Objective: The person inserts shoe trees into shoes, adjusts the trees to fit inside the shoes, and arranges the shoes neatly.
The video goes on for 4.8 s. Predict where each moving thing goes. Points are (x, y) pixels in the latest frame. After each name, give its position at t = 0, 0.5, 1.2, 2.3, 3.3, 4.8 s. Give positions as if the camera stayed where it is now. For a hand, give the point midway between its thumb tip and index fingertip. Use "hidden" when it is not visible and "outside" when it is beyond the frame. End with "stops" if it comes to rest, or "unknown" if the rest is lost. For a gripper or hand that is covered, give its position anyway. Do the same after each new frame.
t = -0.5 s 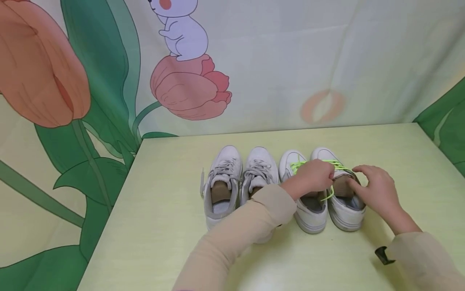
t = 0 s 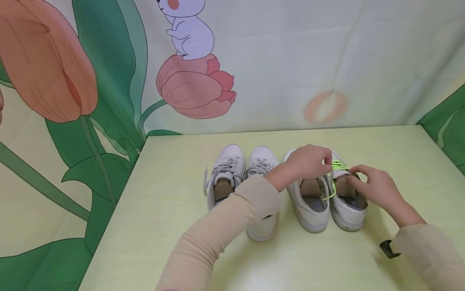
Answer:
white sneaker with gray laces: (225, 181) (225, 181) (225, 181) (224, 190) (230, 193) (233, 188)
left hand: (311, 165) (285, 140) (233, 120) (222, 158) (228, 167) (228, 161)
right hand: (331, 170) (341, 154) (357, 131) (329, 160) (323, 166) (323, 166)

